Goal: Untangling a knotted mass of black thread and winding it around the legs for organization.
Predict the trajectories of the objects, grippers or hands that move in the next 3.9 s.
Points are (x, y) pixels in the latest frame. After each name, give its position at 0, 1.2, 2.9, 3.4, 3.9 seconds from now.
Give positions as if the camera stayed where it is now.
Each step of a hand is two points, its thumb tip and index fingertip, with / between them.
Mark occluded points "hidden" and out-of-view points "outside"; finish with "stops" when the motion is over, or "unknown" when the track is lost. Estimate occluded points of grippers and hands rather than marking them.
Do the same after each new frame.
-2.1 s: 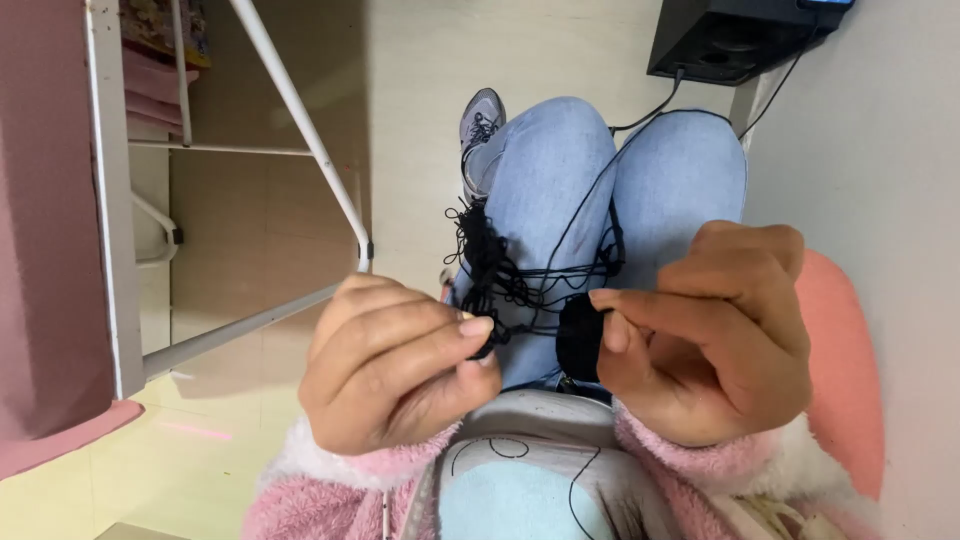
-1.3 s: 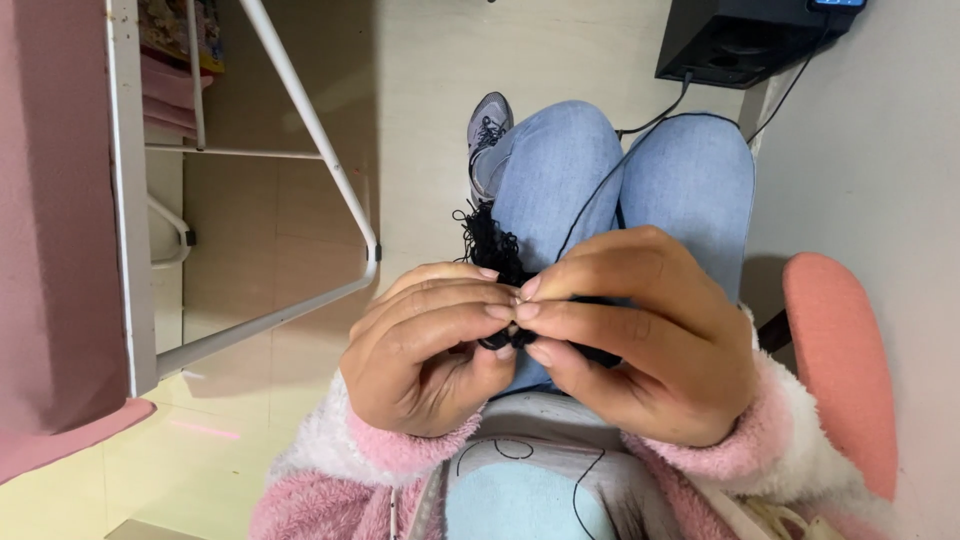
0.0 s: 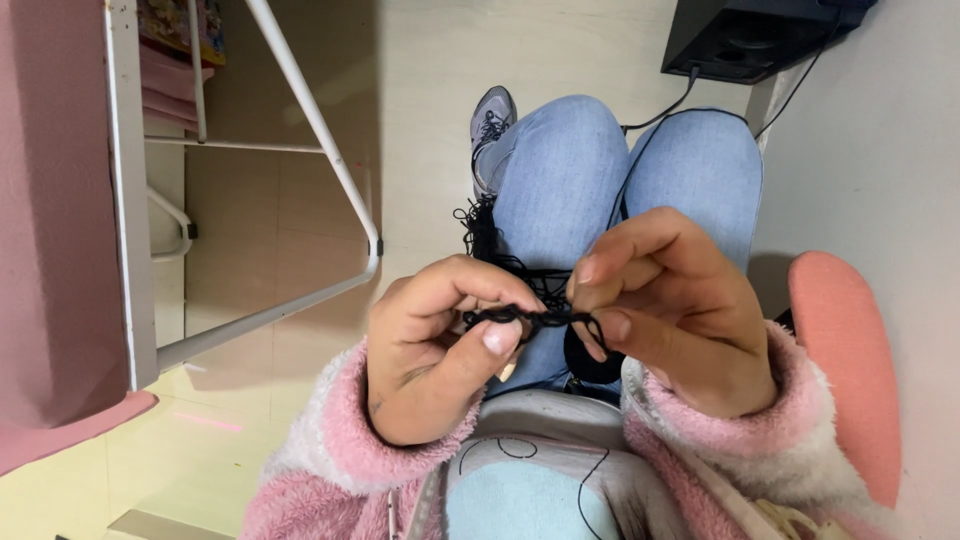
tangled black thread: (495, 262) (493, 268) (449, 235) (402, 216) (408, 223)
left hand: (509, 324)/(531, 307) (526, 326)/(524, 315) (407, 184)/(409, 182) (335, 151)/(335, 151) (379, 185)/(377, 183)
right hand: (604, 317)/(595, 279) (582, 308)/(584, 298) unknown

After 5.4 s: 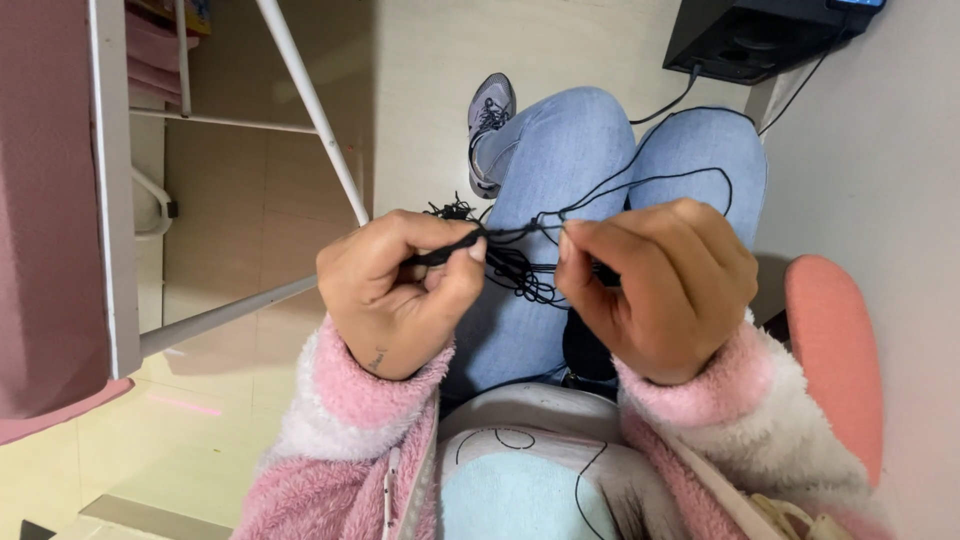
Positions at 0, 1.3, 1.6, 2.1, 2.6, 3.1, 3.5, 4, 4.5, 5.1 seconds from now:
tangled black thread: (495, 255) (491, 257) (465, 247) (310, 229) (306, 232) (411, 246) (405, 254) (454, 260) (456, 265) (402, 271)
left hand: (474, 238)/(469, 239) (461, 230)/(468, 227) (426, 208)/(455, 206) (132, 204)/(192, 250) (157, 230)/(181, 242) (264, 245)/(355, 265) (294, 248)/(372, 302) (393, 288)/(406, 274) (429, 299)/(421, 295) (446, 325)/(441, 318)
right hand: (581, 220)/(581, 231) (559, 311)/(567, 310) (553, 391)/(560, 400) (703, 302)/(683, 306) (701, 251)/(683, 209) (584, 156)/(582, 155) (730, 110)/(721, 114) (883, 136)/(836, 190) (884, 160)/(852, 199) (635, 189)/(648, 176)

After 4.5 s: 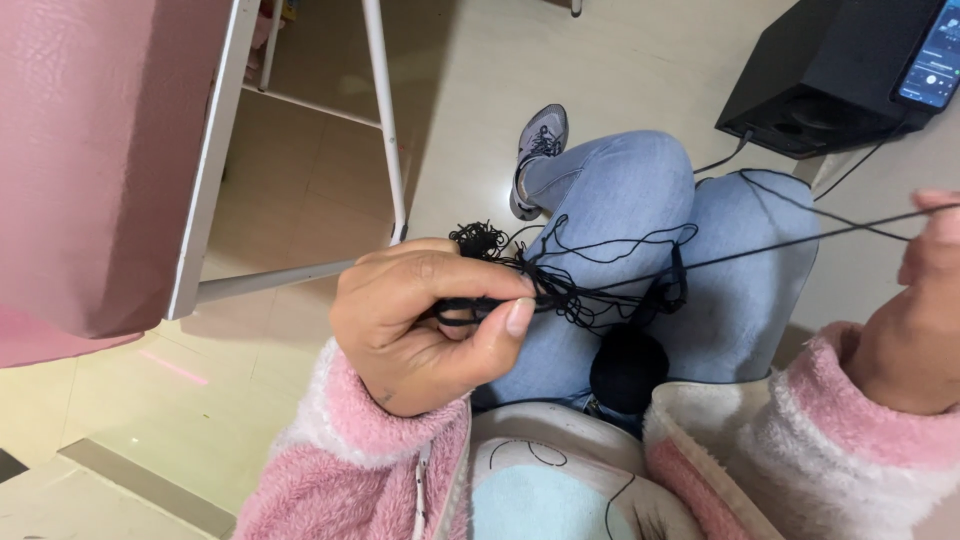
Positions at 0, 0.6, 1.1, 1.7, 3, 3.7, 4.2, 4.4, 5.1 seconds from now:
tangled black thread: (528, 273) (515, 265) (511, 259) (529, 274) (581, 270) (576, 304) (576, 304) (578, 305) (583, 287)
left hand: (532, 295)/(525, 290) (550, 321)/(539, 315) (563, 344)/(553, 331) (574, 352)/(561, 335) (602, 318)/(588, 300) (602, 310)/(591, 290) (595, 318)/(591, 288) (581, 327)/(593, 283) (589, 293)/(587, 287)
right hand: (951, 251)/(912, 282) (705, 234)/(722, 225) (604, 343)/(591, 329) (603, 378)/(616, 372) (652, 311)/(652, 311) (640, 308)/(644, 306) (645, 315)/(642, 302) (641, 312)/(639, 300) (628, 308)/(642, 297)

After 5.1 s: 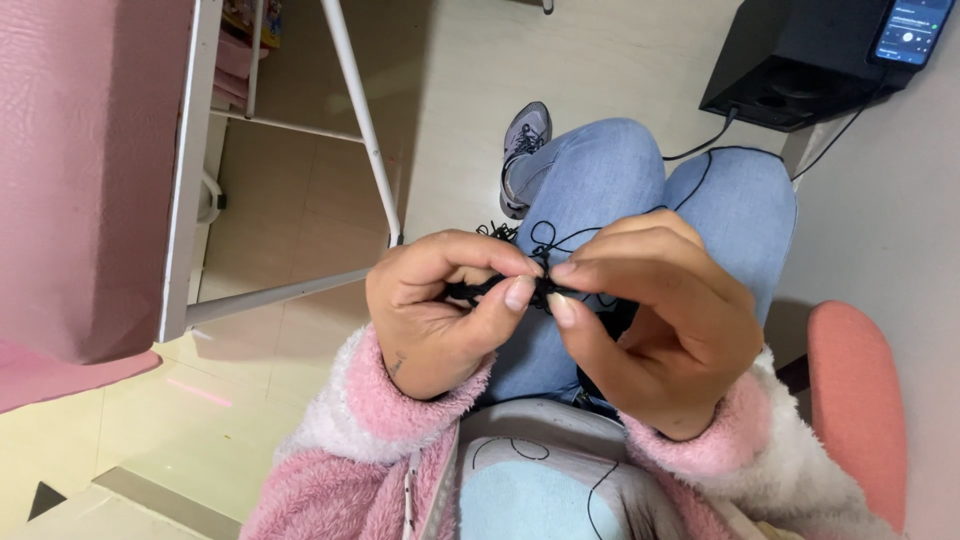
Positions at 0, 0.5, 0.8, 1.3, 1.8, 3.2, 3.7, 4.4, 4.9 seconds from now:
tangled black thread: (518, 270) (504, 246) (503, 247) (521, 256) (522, 257) (531, 274) (519, 273) (528, 267) (519, 264)
left hand: (526, 276)/(525, 270) (545, 288)/(542, 278) (564, 304)/(551, 263) (532, 273)/(528, 266) (551, 279)/(543, 271) (498, 231)/(502, 244) (481, 214)/(481, 224) (516, 256)/(523, 244) (508, 258)/(509, 257)
right hand: (563, 286)/(571, 274) (571, 290)/(577, 288) (568, 287)/(573, 286) (576, 275)/(579, 277) (578, 277)/(581, 278) outside unknown

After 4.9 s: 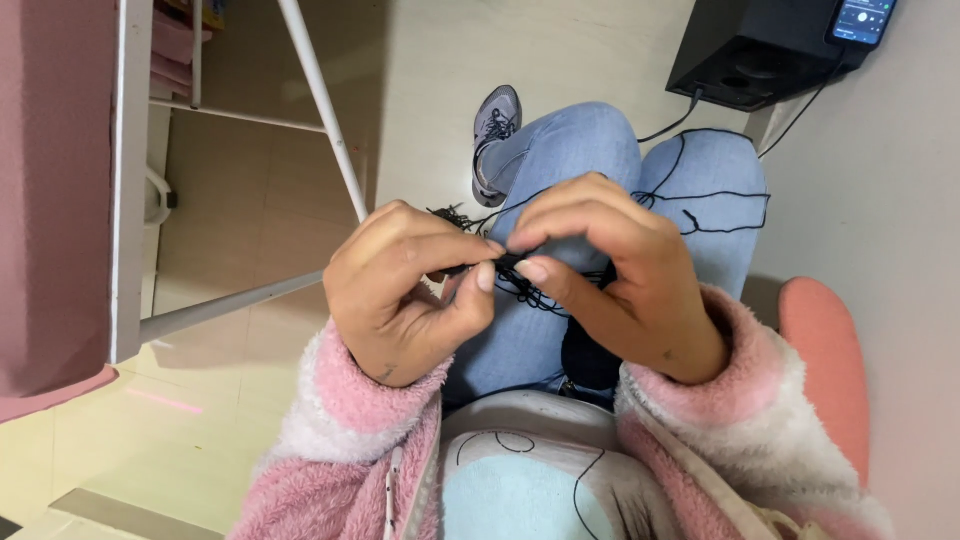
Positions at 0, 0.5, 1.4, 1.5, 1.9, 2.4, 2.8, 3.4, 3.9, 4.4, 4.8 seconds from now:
tangled black thread: (502, 262) (464, 235) (461, 240) (453, 240) (455, 239) (504, 235) (502, 235) (506, 235) (514, 234) (511, 234) (507, 238)
left hand: (491, 257)/(491, 256) (514, 266)/(503, 262) (518, 272)/(518, 271) (520, 275)/(515, 271) (521, 269)/(517, 266) (539, 270)/(525, 267) (535, 285)/(528, 272) (538, 268)/(536, 263) (540, 278)/(535, 264) (550, 289)/(536, 268) (516, 272)/(510, 264)
right hand: (527, 263)/(517, 247) (551, 257)/(545, 259) (545, 282)/(545, 271) (547, 274)/(541, 272) (545, 277)/(545, 278) (552, 269)/(553, 268) (550, 277)/(550, 278) (569, 259)/(569, 272) (575, 263)/(562, 269) (564, 272)/(561, 276) (588, 248)/(589, 244)

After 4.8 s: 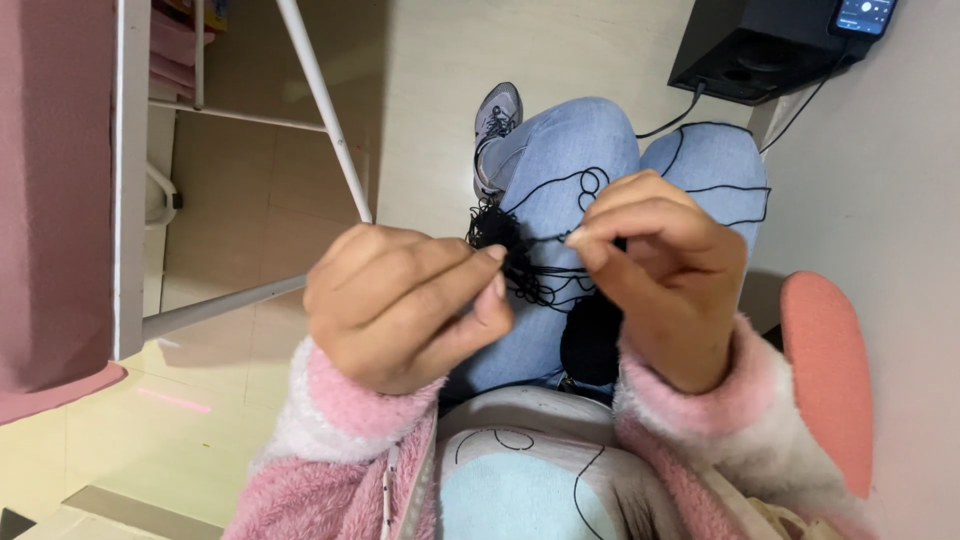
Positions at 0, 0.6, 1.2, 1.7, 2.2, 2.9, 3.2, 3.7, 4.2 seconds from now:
tangled black thread: (497, 234) (499, 234) (512, 239) (510, 234) (524, 238) (515, 234) (516, 238) (520, 238) (551, 243)
left hand: (504, 268)/(499, 260) (527, 297)/(523, 267) (514, 284)/(505, 274) (540, 298)/(543, 265) (541, 287)/(528, 277) (555, 299)/(537, 279) (550, 296)/(537, 286) (547, 301)/(537, 273) (555, 284)/(554, 264)
right hand: (578, 244)/(579, 240) (549, 271)/(546, 281) (585, 261)/(588, 274) (565, 267)/(567, 275) (586, 264)/(585, 280) (569, 280)/(568, 285) (567, 281)/(573, 291) (584, 264)/(586, 282) (589, 267)/(586, 282)

